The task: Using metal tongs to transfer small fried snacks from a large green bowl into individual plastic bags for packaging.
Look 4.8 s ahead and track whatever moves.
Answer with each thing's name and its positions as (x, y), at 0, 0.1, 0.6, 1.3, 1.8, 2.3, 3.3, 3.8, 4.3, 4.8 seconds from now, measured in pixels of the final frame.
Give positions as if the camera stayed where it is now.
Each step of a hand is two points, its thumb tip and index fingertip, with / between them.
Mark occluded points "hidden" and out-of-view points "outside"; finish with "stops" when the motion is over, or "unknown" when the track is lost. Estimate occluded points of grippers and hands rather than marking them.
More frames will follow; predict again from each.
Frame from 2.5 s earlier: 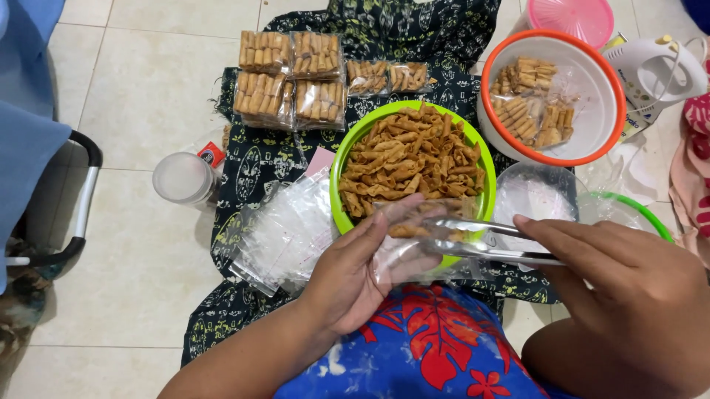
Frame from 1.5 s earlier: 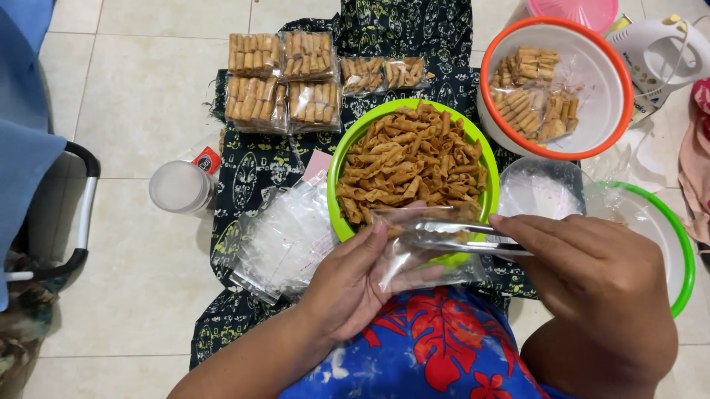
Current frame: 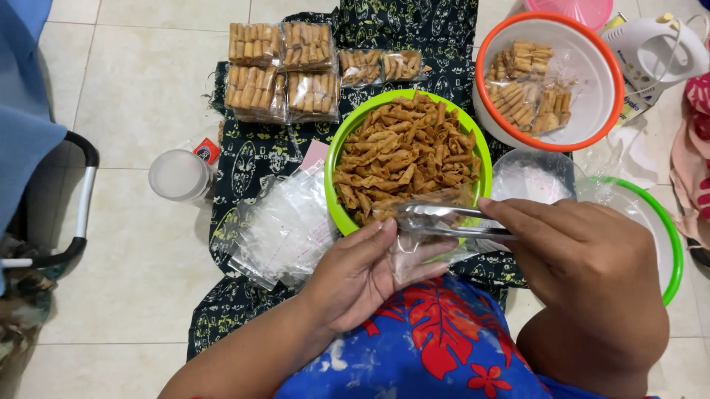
metal tongs: (457, 221) (456, 221) (552, 197) (504, 215) (527, 210) (541, 199) (544, 197) (580, 199) (542, 207) (530, 202)
small clear plastic bag: (427, 231) (426, 231) (392, 204) (389, 205) (390, 208) (387, 206) (398, 214) (410, 217) (415, 218) (411, 211)
fried snack roll: (384, 213) (384, 213) (354, 198) (348, 196) (347, 198) (343, 197) (355, 197) (365, 199) (376, 202) (376, 198)
fried snack roll: hidden hidden hidden hidden hidden (459, 193) (474, 185) (503, 182) (469, 194) (455, 193)
left hand: (390, 226)/(424, 219) (389, 227)/(424, 221) (349, 207)/(396, 189) (337, 205)/(380, 184) (338, 208)/(380, 188) (334, 207)/(377, 187) (343, 209)/(383, 195) (356, 211)/(399, 193) (363, 212)/(406, 197) (366, 206)/(409, 185)
right hand: (521, 236)/(493, 207) (518, 231)/(493, 206) (598, 236)/(594, 179) (549, 240)/(521, 203) (574, 240)/(556, 194) (581, 229)/(565, 184) (591, 225)/(570, 180) (631, 231)/(631, 182) (619, 228)/(590, 188) (606, 219)/(574, 182)

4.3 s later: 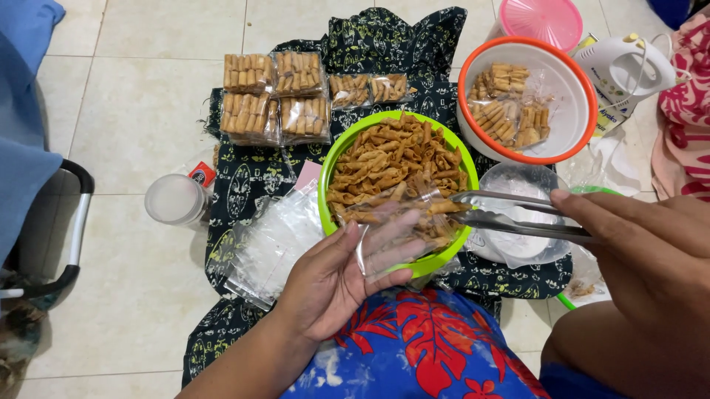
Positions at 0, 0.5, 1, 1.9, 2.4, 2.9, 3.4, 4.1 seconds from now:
metal tongs: (519, 216) (507, 212) (471, 228) (464, 231) (458, 233) (515, 215) (489, 230) (453, 229)
small clear plastic bag: (402, 231) (398, 224) (410, 232) (407, 231) (407, 235) (401, 235) (403, 240) (412, 245)
fried snack roll: (446, 206) (433, 206) (400, 235) (383, 231) (388, 235) (431, 209) (415, 234) (389, 233)
left hand: (352, 227)/(392, 211) (354, 221)/(395, 199) (364, 226)/(401, 214) (363, 230)/(393, 219) (372, 237)/(399, 228) (351, 226)/(392, 213) (357, 226)/(399, 211) (370, 233)/(406, 217)
right hand: (590, 234)/(560, 198) (577, 226)/(545, 192) (546, 249)/(499, 209) (543, 257)/(496, 214) (527, 254)/(489, 211) (564, 232)/(549, 192) (554, 235)/(521, 210) (525, 240)/(491, 207)

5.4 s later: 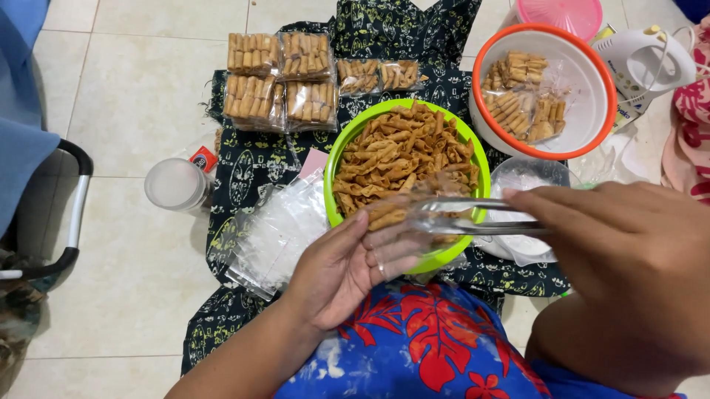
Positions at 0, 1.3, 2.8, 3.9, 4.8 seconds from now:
metal tongs: (477, 216) (509, 186) (549, 194) (482, 237) (488, 235)
small clear plastic bag: (416, 227) (372, 201) (390, 219) (432, 250) (424, 239)
fried snack roll: (382, 207) (331, 197) (348, 207) (398, 225) (395, 218)
fried snack roll: (386, 219) (335, 207) (350, 217) (400, 235) (396, 228)
fried snack roll: hidden (448, 186) (468, 186) (412, 246) (406, 243)
left hand: (363, 214)/(403, 199) (308, 200)/(350, 178) (325, 210)/(368, 191) (378, 225)/(415, 220) (376, 221)/(410, 214)
right hand: (541, 235)/(516, 194) (552, 205)/(527, 163) (596, 217)/(580, 174) (551, 253)/(511, 213) (561, 254)/(517, 213)

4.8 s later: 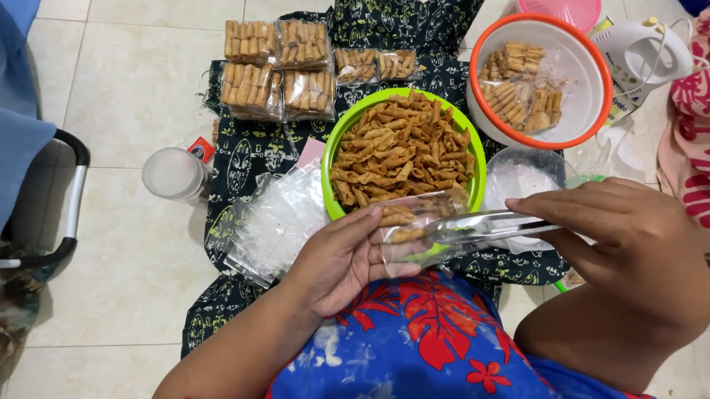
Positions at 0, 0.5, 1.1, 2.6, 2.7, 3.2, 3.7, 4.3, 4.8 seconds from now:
metal tongs: (488, 226) (475, 227) (497, 188) (477, 217) (476, 221) (480, 208) (475, 213) (470, 212) (468, 214)
small clear plastic bag: (424, 231) (423, 231) (361, 187) (400, 219) (402, 221) (410, 227) (413, 225) stops
fried snack roll: (395, 209) (394, 212) (322, 183) (374, 201) (375, 204) (379, 207) (383, 208) stops
fried snack roll: (396, 219) (396, 222) (326, 193) (377, 212) (378, 215) (381, 218) (386, 219) stops
fried snack roll: (406, 235) (393, 234) (331, 204) (381, 225) (382, 227) (385, 229) stops
fried snack roll: hidden hidden hidden (422, 223) (420, 230) (420, 231) (412, 239) (400, 238) (394, 237)
left hand: (376, 212)/(410, 205) (372, 216)/(404, 214) (298, 186)/(339, 163) (354, 204)/(393, 188) (355, 203)/(395, 190) (359, 204)/(399, 192) (366, 206)/(401, 190) (367, 208)/(401, 191) (370, 211)/(405, 193)
right hand: (561, 245)/(517, 204) (542, 247)/(508, 206) (533, 214)/(515, 173) (548, 248)/(502, 190) (547, 223)/(508, 193) (560, 192)/(512, 170) (557, 200)/(493, 182) (541, 200)/(494, 184) (553, 201)/(500, 182)

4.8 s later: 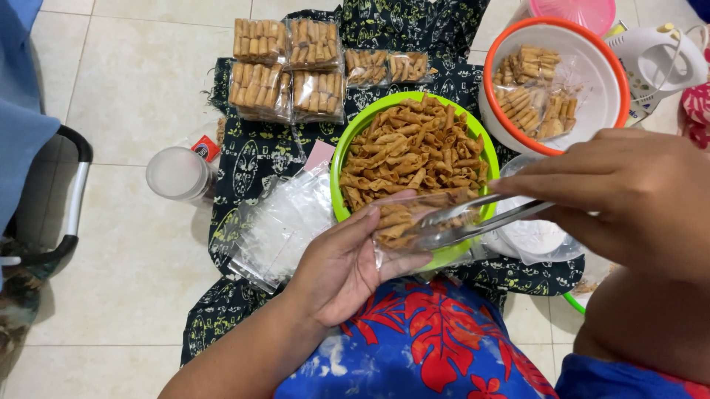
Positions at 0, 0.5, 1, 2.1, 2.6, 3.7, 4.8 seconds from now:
metal tongs: (475, 218) (515, 183) (491, 197) (558, 202) (537, 221) (494, 224) (536, 181)
small clear plastic bag: (422, 227) (364, 189) (369, 189) (392, 213) (406, 226) (416, 226) (360, 200)
fried snack roll: (392, 208) (327, 190) (333, 189) (352, 201) (370, 206) (380, 203) (325, 185)
fried snack roll: (394, 219) (330, 199) (336, 199) (354, 212) (372, 217) (384, 214) (330, 195)
fried snack roll: (393, 231) (332, 208) (338, 209) (358, 222) (376, 229) (387, 224) (334, 205)
fried snack roll: (399, 241) (334, 217) (340, 218) (361, 232) (379, 239) (392, 234) (337, 214)
fried snack roll: hidden hidden hidden (477, 180) (458, 220) (419, 240) (342, 224)
left hand: (375, 214)/(411, 197) (306, 188)/(349, 165) (314, 194)/(351, 171) (332, 202)/(373, 184) (365, 236)/(389, 192) (378, 252)/(399, 188) (319, 212)/(347, 165)
right hand: (562, 207)/(509, 187) (566, 207)/(542, 160) (531, 217)/(516, 182) (586, 233)/(583, 189) (579, 245)/(566, 199) (550, 243)/(522, 202) (574, 215)/(570, 168)

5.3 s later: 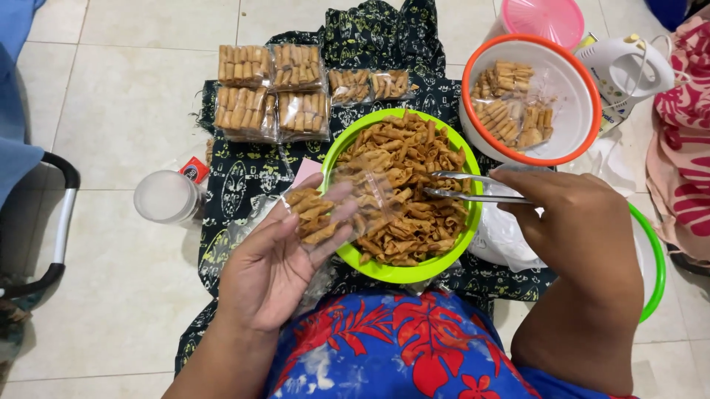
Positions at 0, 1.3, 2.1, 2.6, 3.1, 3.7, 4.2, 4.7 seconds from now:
metal tongs: (479, 187) (472, 187) (486, 191) (484, 188) (499, 192) (520, 203) (511, 223) (493, 204)
small clear plastic bag: (338, 211) (342, 212) (346, 215) (345, 215) (344, 212) (365, 215) (353, 214) (352, 214)
fried snack roll: (301, 196) (307, 200) (309, 201) (308, 201) (306, 198) (327, 200) (316, 201) (316, 202)
fried snack roll: (307, 206) (313, 210) (314, 211) (313, 210) (311, 207) (331, 211) (320, 212) (321, 213)
fried snack roll: (314, 215) (318, 219) (320, 221) (319, 220) (317, 217) (336, 221) (326, 222) (326, 223)
fried snack roll: (315, 225) (320, 229) (321, 231) (320, 231) (320, 229) (338, 231) (328, 232) (329, 232)
fried snack roll: (321, 235) (325, 239) (326, 241) (326, 241) (324, 239) (343, 242) (334, 242) (334, 242)
left hand: (292, 222)/(320, 180) (297, 224)/(324, 183) (297, 227)/(325, 182) (296, 226)/(324, 183) (296, 226)/(323, 179) (331, 267)/(341, 183) (321, 266)/(331, 183) (321, 260)/(330, 182)
right hand: (518, 208)/(502, 171) (517, 197)/(501, 169) (537, 206)/(518, 170) (527, 201)/(513, 173) (547, 205)/(532, 174) (568, 222)/(562, 181) (559, 247)/(537, 206) (543, 224)/(520, 189)

